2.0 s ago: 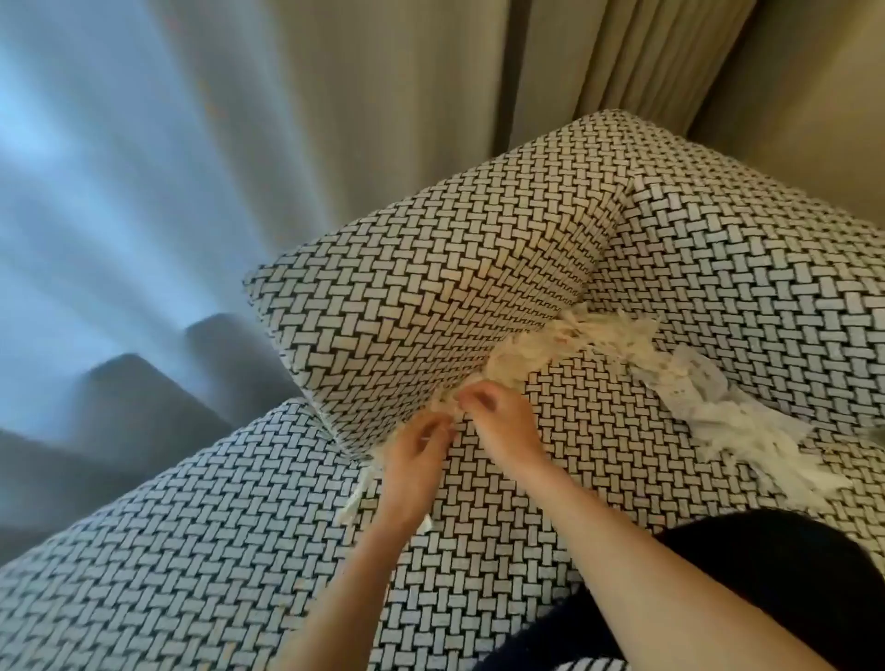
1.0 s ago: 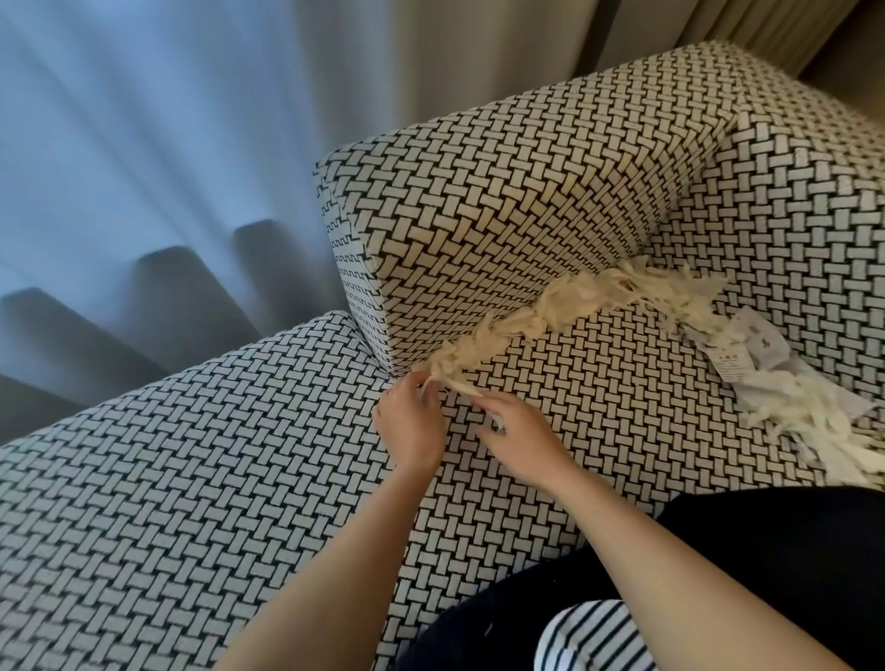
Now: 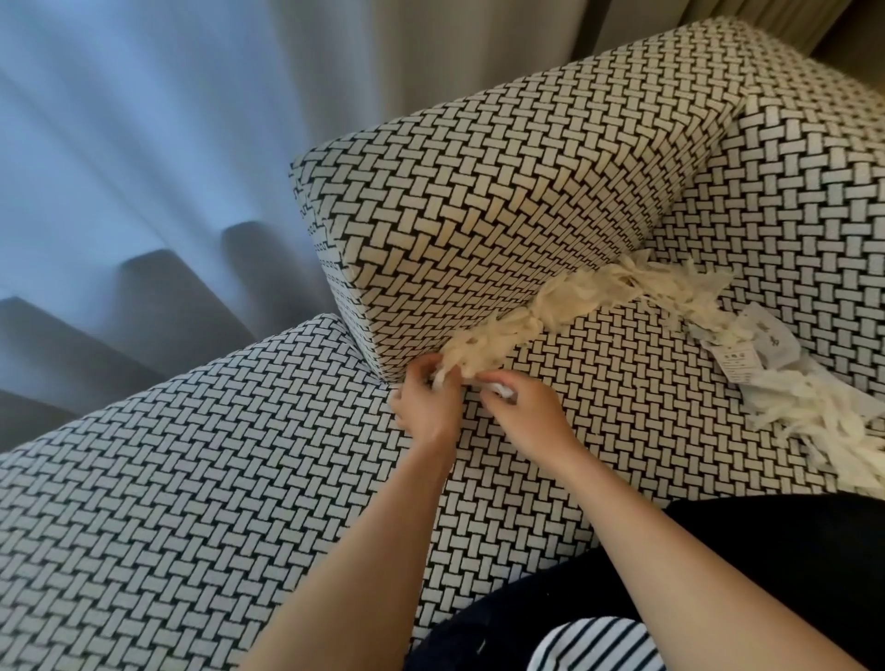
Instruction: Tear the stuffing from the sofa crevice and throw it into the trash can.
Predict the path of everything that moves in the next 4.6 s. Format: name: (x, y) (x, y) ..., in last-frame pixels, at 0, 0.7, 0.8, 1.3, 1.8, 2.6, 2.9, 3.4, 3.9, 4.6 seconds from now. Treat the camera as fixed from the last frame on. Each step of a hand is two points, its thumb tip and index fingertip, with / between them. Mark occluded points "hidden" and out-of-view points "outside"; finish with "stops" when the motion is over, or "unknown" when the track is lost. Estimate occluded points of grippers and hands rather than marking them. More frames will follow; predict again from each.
long white tissue strip: (492, 389) (525, 380) (533, 380) (559, 380) (485, 422) (479, 441) (520, 411) (852, 351) outside outside
thin twisted tissue strip: (441, 374) (452, 383) (453, 378) (447, 387) (424, 403) (437, 396) (455, 374) (705, 303) outside outside
left hand: (455, 367)/(441, 356) (459, 374)/(463, 378) (462, 369)/(461, 371) (447, 383)/(448, 409) (432, 411)/(421, 412) (438, 406)/(432, 396) (475, 381)/(476, 351) (706, 309)/(698, 305) outside outside
right hand: (482, 387)/(473, 369) (530, 379)/(532, 374) (543, 376)/(544, 366) (576, 365)/(571, 348) (494, 421)/(475, 389) (493, 444)/(472, 414) (529, 404)/(519, 387) (839, 362)/(840, 341) outside outside

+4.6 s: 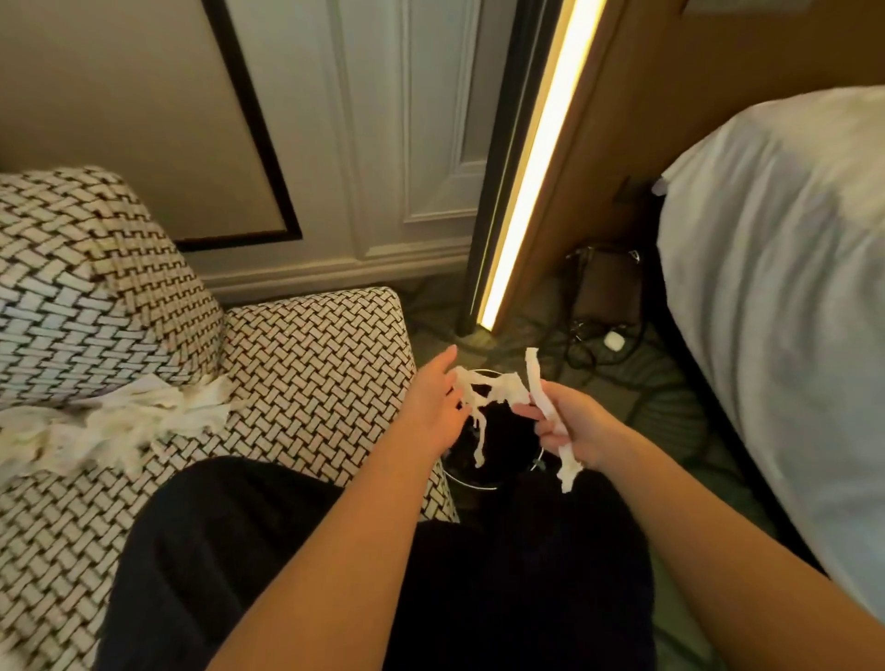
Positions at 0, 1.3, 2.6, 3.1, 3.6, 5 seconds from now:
long white tissue strip: (548, 412) (465, 469) hidden hidden hidden hidden
thin twisted tissue strip: (478, 398) (462, 481) hidden hidden hidden hidden
left hand: (458, 354)/(460, 360) (405, 354)/(413, 347) outside outside outside outside
right hand: (533, 387)/(517, 392) (512, 356)/(498, 373) outside outside outside outside

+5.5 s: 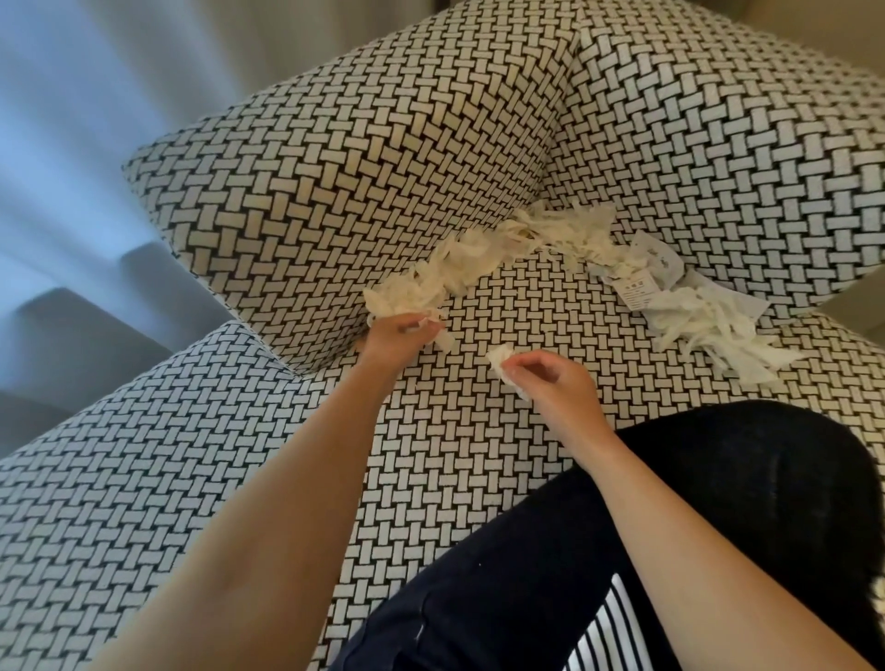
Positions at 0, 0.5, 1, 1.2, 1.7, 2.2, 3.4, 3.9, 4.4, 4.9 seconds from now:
small crumpled tissue wad: (505, 364) (517, 351) (528, 348) (546, 342) (547, 342) (535, 346) (526, 373) (526, 362) (659, 318) outside
ragged white tissue piece: (405, 299) (418, 290) (452, 321) (438, 316) (442, 323) (456, 331) (463, 326) (437, 312) (551, 257) outside
left hand: (441, 319)/(428, 312) (457, 318)/(449, 319) (457, 394)/(459, 386) (439, 383)/(449, 376) (430, 321)/(433, 318) (455, 337)/(453, 330) (445, 316)/(452, 293) (430, 290)/(419, 285) (540, 238)/(538, 247) outside
right hand: (505, 366)/(499, 365) (521, 349)/(511, 345) (521, 350)/(521, 348) (530, 345)/(540, 342) (537, 348)/(546, 340) (528, 352)/(535, 347) (516, 367)/(523, 316) (523, 358)/(518, 347) (660, 317)/(664, 300) outside

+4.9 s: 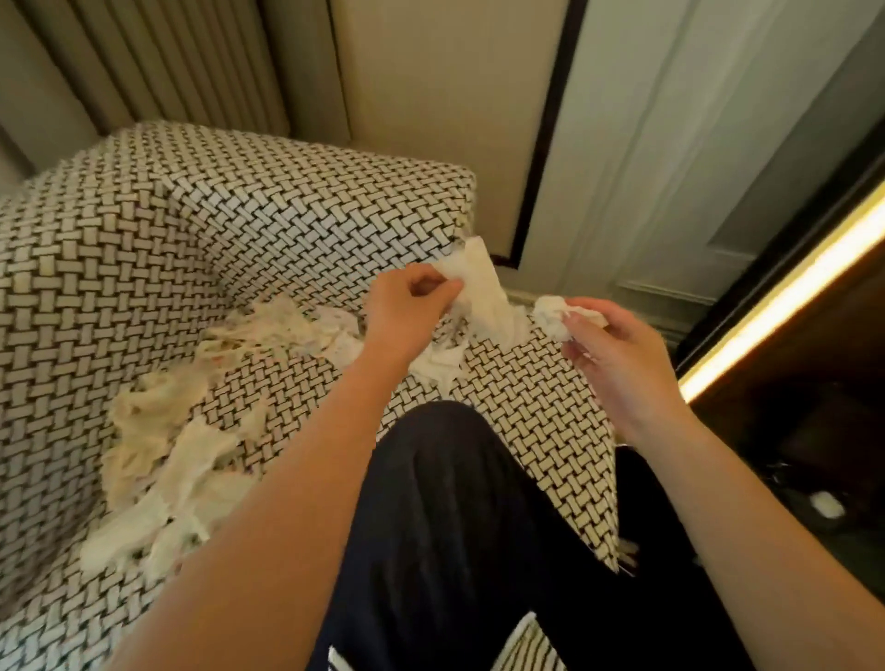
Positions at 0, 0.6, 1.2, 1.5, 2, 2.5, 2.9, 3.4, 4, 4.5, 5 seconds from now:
small crumpled tissue wad: (560, 317) (779, 464) (696, 483) (648, 511) hidden hidden hidden hidden hidden hidden hidden
ragged white tissue piece: (483, 293) (679, 429) (625, 538) stops
wide white tissue sheet: (187, 463) (187, 463) (187, 463) (187, 463) (187, 463) (187, 463) (187, 463) (238, 429) (299, 400) (295, 412) (300, 415)
bunch of tissue shreds: (201, 519) (201, 519) (201, 519) (201, 519) (201, 519) (201, 519) (201, 519) (193, 530) (221, 503) (206, 492) (202, 461)
left hand: (459, 282)/(460, 292) (688, 404)/(684, 403) (677, 434)/(668, 424) (641, 401)/(643, 395) (410, 311)/(428, 305) (103, 416)/(126, 404) (91, 518)/(112, 501) (153, 522)/(136, 501) (217, 519)/(220, 477) (204, 491)/(208, 476) (180, 445)/(180, 436)
right hand: (566, 317)/(557, 303) (780, 458)/(779, 448) (715, 471)/(715, 482) (703, 435)/(694, 438) (496, 320)/(488, 317) (235, 405)/(230, 403) (194, 511)/(193, 465) (245, 422)/(238, 386) (275, 416)/(307, 359) (286, 412)/(287, 381) (303, 389)/(305, 383)

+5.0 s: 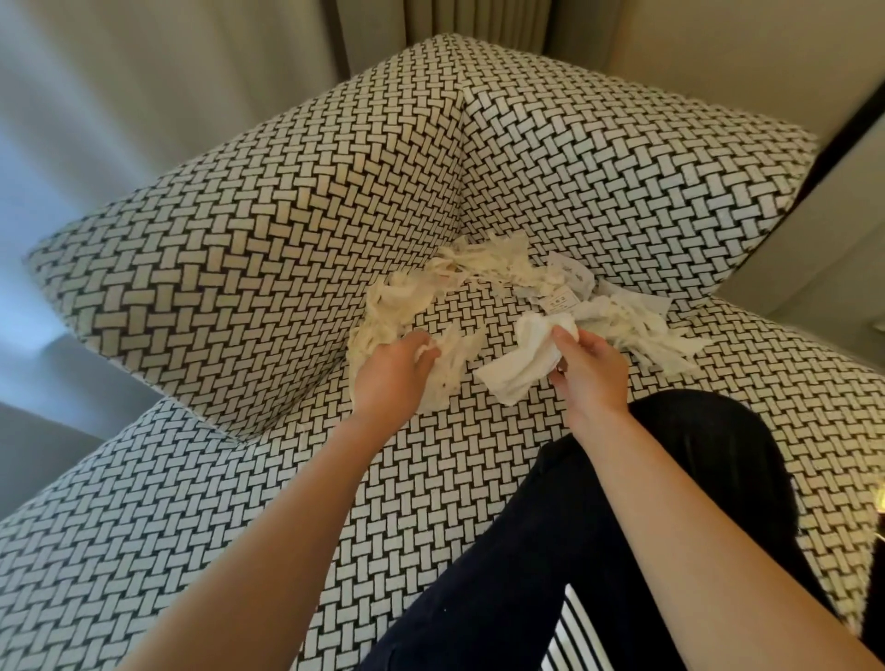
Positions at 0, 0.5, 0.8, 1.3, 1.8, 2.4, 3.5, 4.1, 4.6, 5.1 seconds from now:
wide white tissue sheet: (530, 354) (620, 314) (777, 309) outside outside outside hidden hidden hidden hidden
bunch of tissue shreds: (445, 364) (517, 288) (662, 276) outside outside outside hidden hidden hidden hidden
curled tissue strip: (444, 351) (444, 351) (444, 351) (444, 351) (444, 351) (444, 351) (444, 351) (444, 351) (437, 352) (475, 361)
left hand: (434, 343)/(429, 336) (508, 254)/(499, 243) (648, 229)/(635, 226) outside outside outside (724, 244)/(759, 244) (372, 363)/(382, 355) (370, 407)/(332, 380) (378, 385)/(360, 359)
right hand: (554, 331)/(553, 325) (647, 284)/(634, 284) (820, 282)/(805, 279) outside outside outside (843, 297)/(826, 289) (452, 363)/(450, 340) (443, 395)/(435, 357) (466, 370)/(473, 362)

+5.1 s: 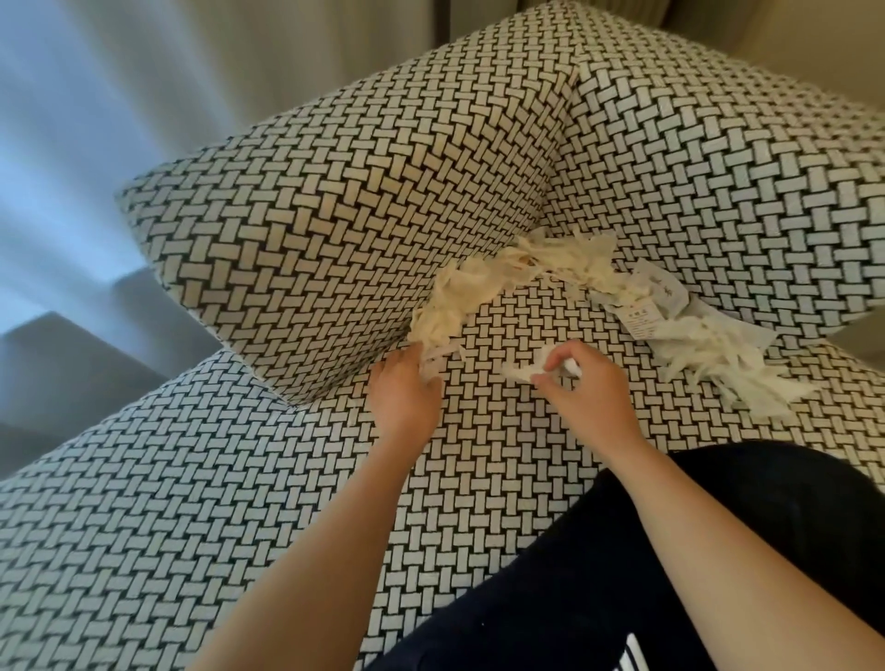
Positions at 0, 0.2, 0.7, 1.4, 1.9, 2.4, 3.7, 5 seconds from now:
curled tissue strip: (543, 367) (551, 363) (549, 356) (641, 327) outside outside hidden hidden
crumpled tissue tuft: (427, 356) (424, 350) (419, 326) (560, 251) outside outside hidden hidden
left hand: (434, 373)/(420, 343) (414, 361)/(411, 338) (412, 327)/(412, 301) (553, 257)/(568, 233) outside outside outside (475, 320)/(461, 309)
right hand: (533, 374)/(543, 368) (549, 369)/(556, 362) (555, 358)/(552, 340) (654, 335)/(657, 312) outside outside outside (543, 338)/(534, 326)

